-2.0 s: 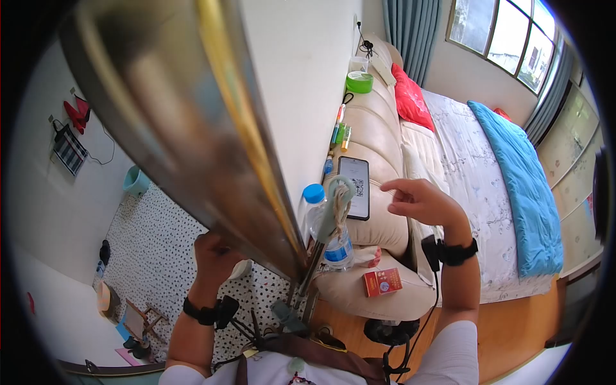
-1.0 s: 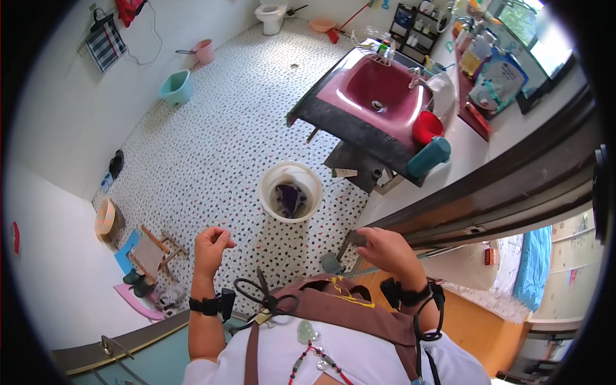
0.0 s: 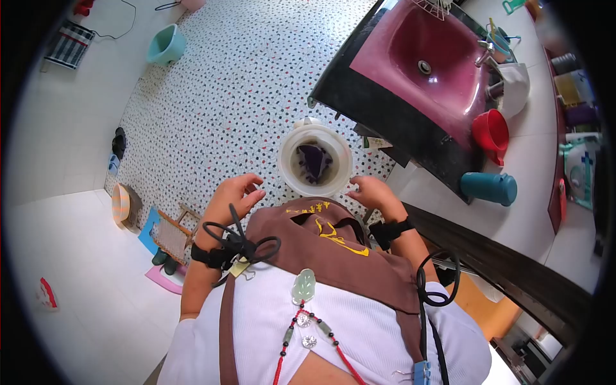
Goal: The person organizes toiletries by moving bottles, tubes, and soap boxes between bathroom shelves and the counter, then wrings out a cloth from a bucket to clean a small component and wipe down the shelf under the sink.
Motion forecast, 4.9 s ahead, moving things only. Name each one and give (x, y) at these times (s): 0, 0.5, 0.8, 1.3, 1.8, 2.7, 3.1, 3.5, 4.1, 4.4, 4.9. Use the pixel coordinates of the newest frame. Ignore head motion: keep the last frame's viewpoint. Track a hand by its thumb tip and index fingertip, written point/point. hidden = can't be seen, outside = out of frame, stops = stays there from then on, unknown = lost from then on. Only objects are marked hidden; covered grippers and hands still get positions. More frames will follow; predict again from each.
white and green tube: (378, 142) (360, 145) (348, 147) (323, 151) (235, 147) (218, 163) (226, 149) (243, 115) (265, 148) (269, 144) (284, 150)
purple cloth: (312, 161) (312, 161) (312, 161) (312, 161) (312, 161) (312, 161) (312, 161) (312, 161) (308, 162) (298, 162) (305, 150)
left hand: (263, 194)/(260, 186) (245, 164)/(245, 158) (230, 169)/(229, 168) (265, 171)/(268, 159) (229, 160)/(235, 162) (214, 161)/(217, 167) (221, 151)/(223, 157) (241, 123)/(242, 126) (259, 159)/(261, 162) (268, 154)/(269, 154) (300, 164)/(307, 157)
right hand: (351, 194)/(352, 184) (351, 160)/(349, 168) (365, 150)/(360, 156) (323, 170)/(323, 176) (253, 144)/(252, 153) (235, 162)/(233, 165) (273, 183)/(269, 185) (286, 176)/(292, 180) (297, 164)/(305, 166) (298, 165)/(303, 166) (290, 153)/(295, 152)

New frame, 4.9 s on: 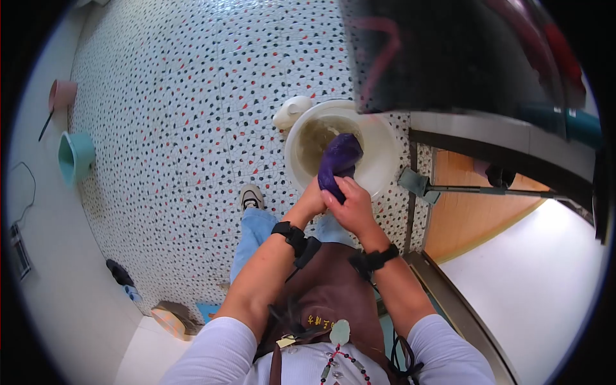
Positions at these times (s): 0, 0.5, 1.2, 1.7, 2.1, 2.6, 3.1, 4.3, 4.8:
white and green tube: (309, 186) (338, 181) (333, 172) (337, 166) (332, 176) (320, 171) (333, 180) (194, 282) (50, 265)
purple cloth: (338, 164) (340, 153) (335, 147) (357, 163) (347, 154) (343, 163) (332, 158) hidden hidden
left hand: (343, 189)/(343, 169) (341, 203)/(340, 183) (338, 193)/(337, 171) (326, 175)/(335, 173) (325, 175)/(332, 188) (307, 179)/(332, 181) (321, 183)/(335, 192) (162, 267)/(185, 273) (79, 227)/(86, 229)
right hand: (326, 191)/(330, 181) (346, 154)/(348, 157) (342, 156)/(343, 152) (352, 183)/(353, 173) (342, 156)/(344, 153) (348, 162)/(349, 159) (345, 160)/(345, 153) (193, 293)/(200, 276) (48, 272)/(59, 267)

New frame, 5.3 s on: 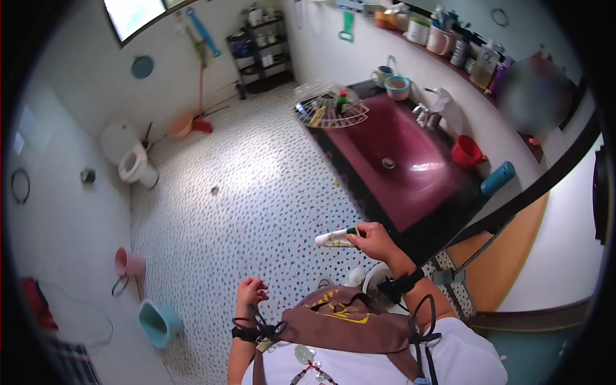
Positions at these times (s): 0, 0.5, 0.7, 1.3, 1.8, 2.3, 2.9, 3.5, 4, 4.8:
white and green tube: (338, 238) (367, 173) (369, 159) (355, 87) (338, 74) (326, 83) (336, 90) (338, 92) hidden hidden
left hand: (258, 280)/(260, 283) (261, 214)/(263, 215) (262, 177)/(264, 179) (240, 145)/(242, 147) (238, 112)/(239, 114) (277, 101)/(279, 104) (246, 98)/(247, 101) (245, 89)/(246, 92) (247, 75)/(248, 78) (234, 59)/(234, 61)
right hand: (348, 237)/(353, 239) (376, 171)/(378, 174) (378, 158)/(381, 163) (362, 81)/(366, 86) (345, 67)/(348, 71) (332, 79)/(336, 80) (340, 85)/(346, 83) (348, 80)/(353, 78) (299, 42)/(302, 39) (227, 7)/(225, 3)

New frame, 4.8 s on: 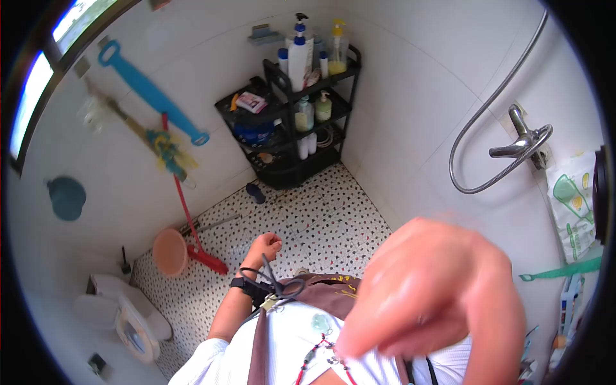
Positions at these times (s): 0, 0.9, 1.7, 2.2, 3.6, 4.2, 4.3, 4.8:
clear bottle with yellow pump: (338, 51) (338, 51) (360, 11) (343, 59) (326, 82) (344, 33) (344, 34) (350, 39)
teal tube with gold cap: hidden hidden (338, 23) (338, 23) (357, 47) (401, 116) (401, 118) (391, 108)
left hand: (280, 243)/(279, 243) (281, 143)/(281, 146) (283, 140)/(283, 142) (335, 85)/(326, 64) (335, 89)/(322, 76) (355, 45)/(329, 32) (354, 47)/(329, 33) (360, 53)/(338, 35)
right hand: (373, 330)/(374, 342) (342, 52)/(357, 35) (353, 15)/(369, 6) (342, 66)/(347, 45) (352, 57)/(360, 56) (394, 137)/(401, 136) (395, 141)/(404, 137) (388, 131)/(392, 126)

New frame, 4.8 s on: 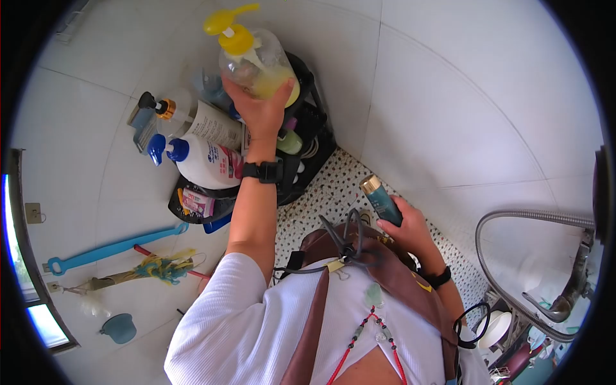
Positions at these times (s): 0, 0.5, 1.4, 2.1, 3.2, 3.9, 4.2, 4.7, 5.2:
clear bottle with yellow pump: (257, 65) (340, 199) (366, 251) (355, 263) (315, 132) (296, 97) (248, 56) (244, 62) (244, 62)
teal tube with gold cap: (381, 202) (382, 220) (393, 248) (386, 270) (412, 234) (418, 218) (425, 228) (428, 243) (423, 240)
left hand: (292, 81)/(234, 64) (341, 229)/(320, 175) (369, 277)/(353, 227) (370, 274)/(361, 245) (309, 118)/(299, 112) (285, 70)/(277, 62) (229, 5)/(217, 8) (214, 26)/(199, 31) (226, 27)/(200, 41)
right hand: (382, 222)/(389, 199) (378, 231)/(386, 221) (380, 267)/(380, 244) (373, 282)/(371, 257) (396, 241)/(405, 241) (403, 227)/(413, 222) (410, 235)/(419, 232) (413, 247)/(420, 248) (408, 246)/(416, 245)

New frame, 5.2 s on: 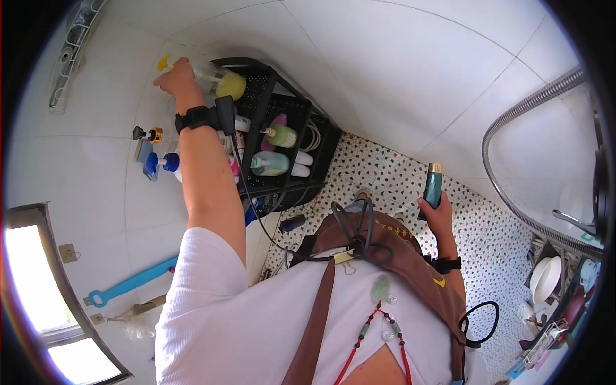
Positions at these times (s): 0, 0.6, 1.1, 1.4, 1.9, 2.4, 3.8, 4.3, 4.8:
teal tube with gold cap: (432, 189) (371, 194) (276, 137) (212, 93) (206, 96) stops
small white and pink tube: (237, 144) (237, 144) (237, 144) (237, 144) (237, 144) (237, 144) (215, 82) (233, 77) (232, 81)
left hand: (184, 58)/(170, 76) (363, 181)/(350, 151) (259, 148)/(273, 137) (255, 190)/(262, 181) (242, 215)/(243, 206) (224, 209)/(226, 204) (244, 203)/(245, 198) (215, 209)/(207, 202) (223, 186)/(190, 188)
right hand: (421, 200)/(430, 198) (380, 221)/(378, 190) (282, 129)/(284, 118) (216, 89)/(220, 76) (216, 102)/(215, 84) (229, 140)/(218, 136) (205, 89)/(208, 74) (228, 84)/(228, 72) (224, 94)/(232, 82)

